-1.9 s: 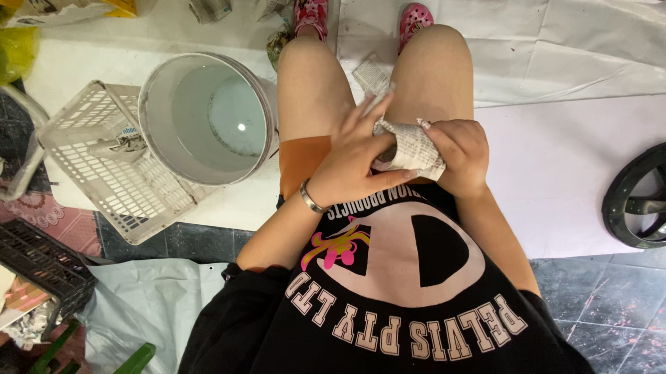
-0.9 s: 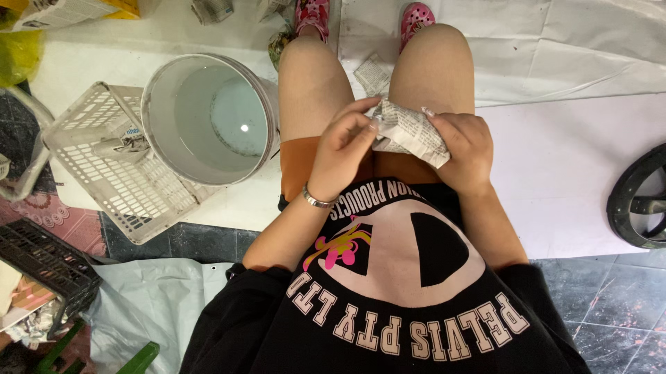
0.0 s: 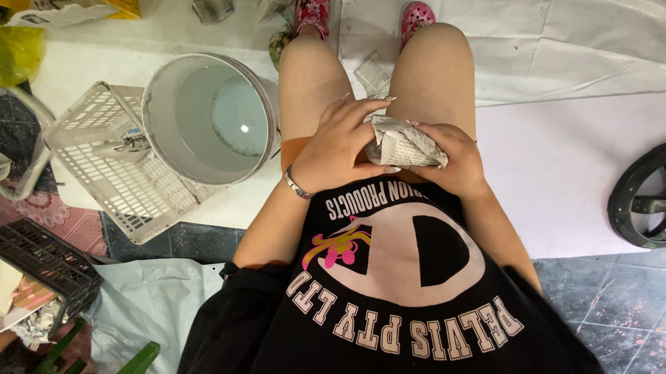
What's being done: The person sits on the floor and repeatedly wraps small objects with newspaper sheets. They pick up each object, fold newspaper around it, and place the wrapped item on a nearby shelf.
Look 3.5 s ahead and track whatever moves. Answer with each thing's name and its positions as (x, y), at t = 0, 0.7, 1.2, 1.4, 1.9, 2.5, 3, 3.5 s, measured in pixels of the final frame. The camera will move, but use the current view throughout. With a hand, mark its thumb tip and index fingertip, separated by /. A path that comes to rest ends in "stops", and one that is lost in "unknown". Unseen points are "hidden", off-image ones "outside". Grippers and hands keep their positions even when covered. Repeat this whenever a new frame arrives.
newspaper sheet with blue headline: (406, 144) (410, 144) (413, 134) (412, 139) (412, 129) (425, 113) (407, 116) (546, 83)
left hand: (390, 172)/(381, 131) (388, 177)/(380, 150) (385, 160)/(374, 130) (383, 161)/(376, 153) (384, 152)/(383, 141) (369, 130)/(356, 109) (373, 130)/(386, 119) (352, 125)/(367, 110)
right hand: (411, 166)/(418, 125) (413, 167)/(422, 124) (413, 163)/(425, 120) (413, 168)/(422, 125) (409, 164)/(423, 118) (413, 150)/(437, 109) (454, 133)/(446, 153) (625, 148)/(625, 147)

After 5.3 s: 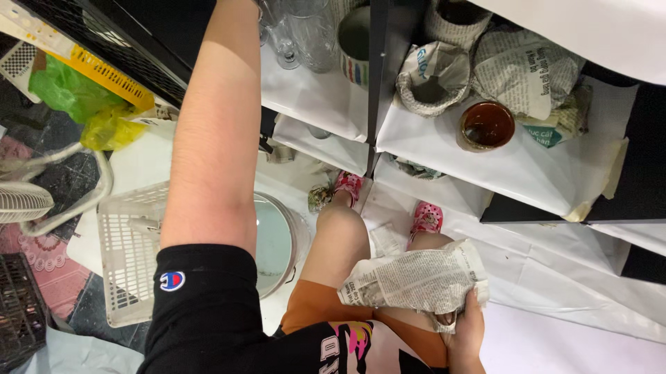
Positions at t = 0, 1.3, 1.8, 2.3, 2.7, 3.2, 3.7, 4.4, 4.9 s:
newspaper sheet with blue headline: (416, 280) (422, 288) (448, 262) (445, 290) (421, 294) (432, 307) (425, 330) (428, 304) (438, 296)
right hand: (472, 289)/(456, 286) (466, 283)/(465, 284) (479, 288)/(496, 272) (495, 310)/(518, 292) (447, 329)/(465, 327) (439, 354)/(436, 355) outside/(446, 365) (466, 353)/(466, 344) (473, 313)/(474, 320)

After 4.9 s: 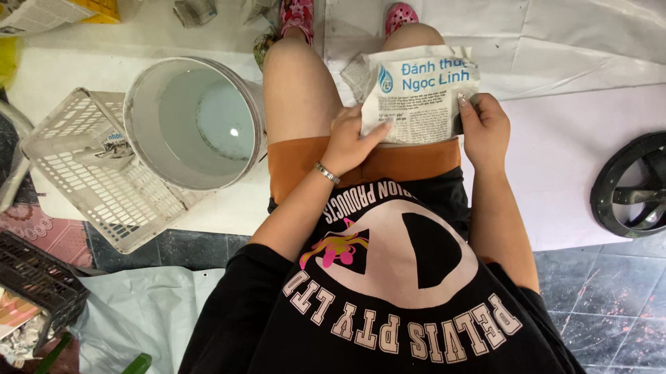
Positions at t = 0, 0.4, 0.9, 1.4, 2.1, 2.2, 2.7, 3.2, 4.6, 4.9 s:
newspaper sheet with blue headline: (418, 97) (412, 100) (411, 90) (406, 88) (413, 90) (413, 90) (409, 92) (407, 119) (415, 114) (416, 112)
left hand: (384, 123)/(383, 117) (376, 103)/(375, 94) (376, 88)/(365, 78) (377, 97)/(360, 75) (387, 86)/(371, 70) (386, 88)/(367, 57) (370, 85)/(347, 51) (391, 162)/(391, 130) (387, 113)/(386, 116) (386, 134)/(384, 129)
right hand: (463, 100)/(465, 109) (460, 96)/(465, 99) (457, 89)/(462, 90) (455, 90)/(457, 74) (447, 89)/(459, 82) (448, 88)/(460, 82) (436, 110)/(466, 79) (434, 139)/(417, 124) (449, 107)/(450, 112) (438, 141)/(452, 126)

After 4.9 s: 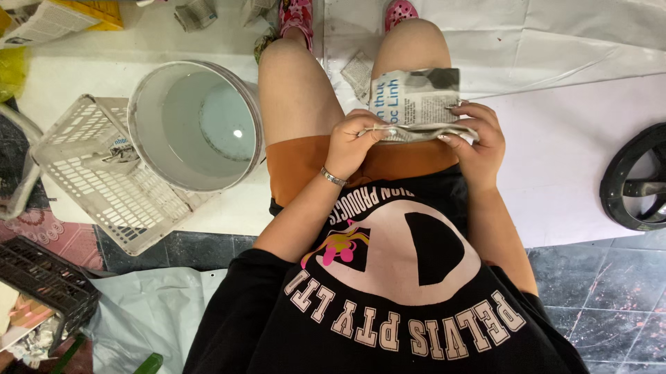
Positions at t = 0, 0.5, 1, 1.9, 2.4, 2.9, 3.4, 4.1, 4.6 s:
newspaper sheet with blue headline: (416, 108) (415, 111) (412, 107) (408, 60) (515, 67) hidden hidden hidden hidden
left hand: (387, 132)/(384, 127) (388, 126)/(379, 131) (384, 99)/(374, 116) (394, 90)/(384, 75) (446, 153)/(446, 128) (467, 151)/(474, 143) (479, 148)/(484, 141) (483, 144)/(489, 136) (365, 114)/(378, 109)
right hand: (439, 137)/(454, 121) (454, 124)/(455, 124) (452, 100)/(464, 83) (471, 102)/(460, 88) (536, 83)/(534, 74) outside outside outside (550, 29)/outside

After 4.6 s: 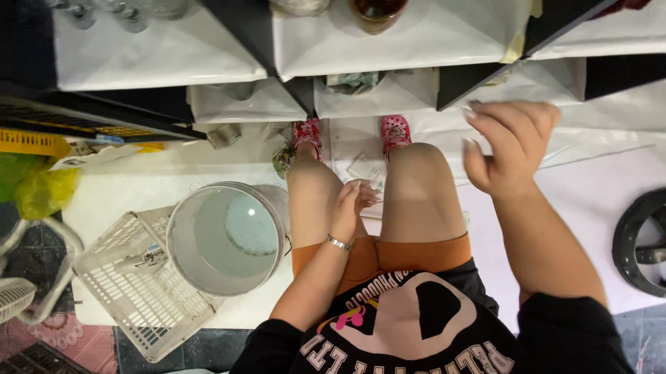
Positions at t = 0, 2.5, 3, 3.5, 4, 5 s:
left hand: (361, 189)/(371, 185) (351, 210)/(362, 208) (348, 206)/(359, 204) (340, 192)/(355, 189) (317, 197)/(339, 187) (331, 206)/(341, 194)

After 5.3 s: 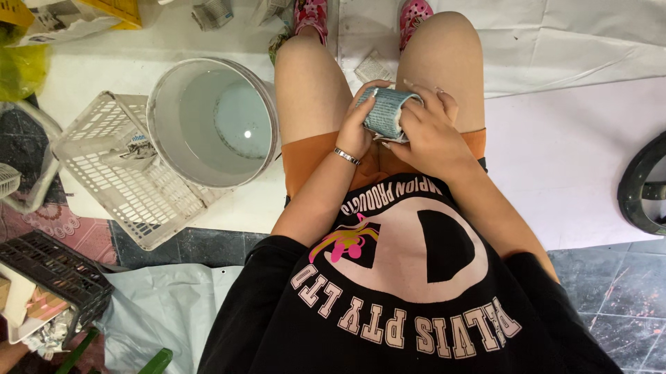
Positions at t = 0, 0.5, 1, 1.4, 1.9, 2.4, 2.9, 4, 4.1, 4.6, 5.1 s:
cup wrapped in blue-printed newspaper: (387, 113) (382, 108) (387, 112) (383, 106) (381, 115) (386, 113) (398, 106) (403, 102) (399, 102) (411, 92) (401, 93)
left hand: (372, 96)/(386, 83) (354, 89)/(372, 76) (359, 94)/(369, 76) (349, 91)/(365, 75) (348, 92)/(367, 77) (350, 92)/(367, 76) (356, 92)/(369, 77) (360, 96)/(370, 83) (355, 95)/(370, 84) (365, 103)/(374, 86) (395, 125)/(378, 83)
right hand: (392, 145)/(396, 115) (398, 139)/(400, 119) (407, 127)/(415, 104) (416, 127)/(422, 125) (410, 132)/(413, 116) (413, 139)/(415, 103) (444, 97)/(447, 93) (413, 124)/(430, 91) (411, 122)/(424, 89) (413, 122)/(410, 99) (422, 118)/(413, 104)

